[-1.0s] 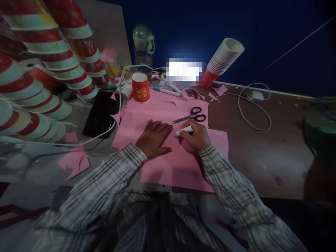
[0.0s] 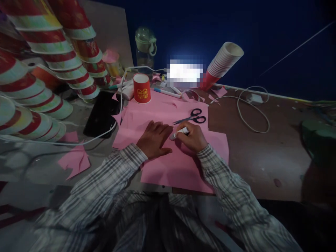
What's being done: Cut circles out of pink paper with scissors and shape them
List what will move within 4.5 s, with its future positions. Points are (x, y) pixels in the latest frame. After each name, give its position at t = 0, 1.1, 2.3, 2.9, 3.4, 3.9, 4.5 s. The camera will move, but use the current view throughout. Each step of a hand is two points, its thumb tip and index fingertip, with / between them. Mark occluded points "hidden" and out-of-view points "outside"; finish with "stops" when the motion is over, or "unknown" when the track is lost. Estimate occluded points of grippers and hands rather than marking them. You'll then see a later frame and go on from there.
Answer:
white glue stick: (180, 133) (187, 130) (187, 130) (189, 128) (183, 132) (181, 137) (178, 130)
left hand: (172, 151)/(173, 129) (171, 151)/(174, 129) (175, 157)/(173, 129) (165, 145)/(174, 125) (171, 148)/(170, 124) stops
right hand: (178, 135)/(178, 136) (186, 131)/(187, 131) (186, 130)/(187, 130) (188, 128)/(188, 128) (180, 132)/(180, 131) (176, 137)/(179, 137) (176, 131)/(176, 131)

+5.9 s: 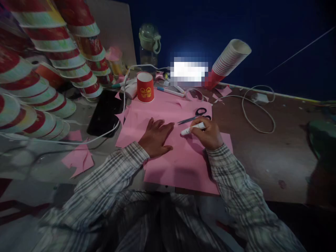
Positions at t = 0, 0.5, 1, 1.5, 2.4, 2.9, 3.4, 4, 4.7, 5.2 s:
white glue stick: (192, 129) (190, 134) (189, 136) (187, 134) (187, 127) (186, 129) (182, 132) (189, 127) (200, 123) (198, 124)
left hand: (172, 147)/(174, 125) (172, 148)/(176, 128) (172, 148)/(175, 128) (171, 148)/(175, 129) (171, 148)/(175, 128) (171, 148)/(175, 128) (172, 149)/(174, 128) (171, 148)/(175, 127) (174, 145)/(177, 131) (178, 150)/(176, 130)
right hand: (190, 129)/(191, 129) (188, 134)/(189, 134) (186, 136)/(187, 136) (184, 136)/(186, 135) (184, 129)/(185, 128) (182, 129)/(183, 128) (178, 131)/(179, 131) (187, 125)/(189, 125) (199, 123)/(199, 122) (196, 123)/(197, 122)

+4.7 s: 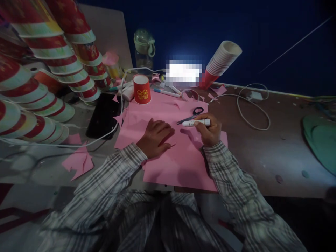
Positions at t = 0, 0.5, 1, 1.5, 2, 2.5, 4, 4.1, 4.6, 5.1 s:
white glue stick: (196, 122) (194, 123) (193, 123) (193, 124) (194, 124) (192, 126) (193, 131) (193, 131) (188, 132) (187, 133)
left hand: (172, 144)/(174, 131) (176, 149)/(174, 130) (175, 144)/(170, 141) (173, 147)/(173, 144) (175, 148)/(175, 149) (173, 142)/(173, 137) (178, 148)/(174, 138) (178, 147)/(174, 135) stops
right hand: (195, 122)/(196, 122) (193, 123)/(194, 122) (191, 124)/(192, 123) (191, 124)/(191, 123) (191, 125)/(191, 123) (190, 127)/(191, 126) (191, 132)/(192, 131) (189, 133)/(191, 132) (183, 134)/(185, 133) (183, 135)/(184, 134)

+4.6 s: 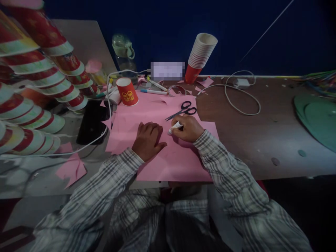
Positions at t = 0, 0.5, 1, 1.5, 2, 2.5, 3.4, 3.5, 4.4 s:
white glue stick: (176, 127) (174, 128) (174, 128) (174, 126) (174, 124) (172, 121) (177, 122) (178, 124) (179, 123)
right hand: (171, 130)/(173, 128) (171, 131)/(172, 129) (170, 130)/(170, 128) (170, 128)/(170, 126) (169, 126)/(171, 124) (168, 124)/(169, 122) (173, 125)/(175, 123) stops

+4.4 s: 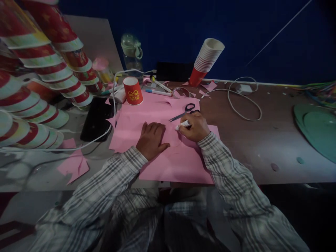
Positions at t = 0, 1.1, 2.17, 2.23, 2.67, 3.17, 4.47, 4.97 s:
white glue stick: (184, 125) (198, 115) (188, 123) (186, 127) (183, 132) (200, 105) (187, 111) (176, 110)
pink paper circle: (171, 135) (171, 135) (171, 135) (171, 135) (171, 135) (171, 135) (172, 134) (168, 127)
left hand: (169, 144)/(165, 127) (169, 144)/(166, 127) (170, 144)/(166, 127) (170, 144)/(166, 128) (169, 144)/(166, 127) (169, 142)/(165, 127) (170, 137)/(168, 134) (165, 131)/(164, 129)
right hand: (180, 126)/(181, 125) (193, 116)/(193, 116) (182, 125)/(183, 125) (181, 128)/(182, 127) (180, 132)/(181, 131) (199, 105)/(199, 99) (183, 117)/(182, 105) (174, 124)/(173, 111)

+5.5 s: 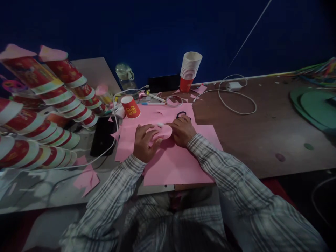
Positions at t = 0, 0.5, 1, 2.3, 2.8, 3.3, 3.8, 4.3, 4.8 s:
white glue stick: (163, 126) (170, 124) (176, 110) (174, 111) (173, 113) (173, 113) (162, 97) (157, 99) (156, 100)
pink paper circle: (163, 132) (171, 139) (167, 137) (160, 142) (162, 149) (163, 148) (165, 148) (160, 137) (160, 138)
left hand: (161, 138)/(158, 132) (168, 145)/(166, 137) (165, 143)/(164, 136) (154, 138)/(149, 133) (153, 139)/(152, 137) (155, 140)/(154, 141) (160, 141)/(155, 142) (155, 135)/(152, 138) (157, 137)/(152, 139)
right hand: (171, 132)/(165, 124) (169, 128)/(168, 120) (181, 114)/(179, 112) (178, 115)/(176, 111) (176, 117)/(174, 113) (177, 117)/(175, 113) (166, 100)/(164, 98) (160, 98)/(158, 96) (160, 99)/(158, 98)

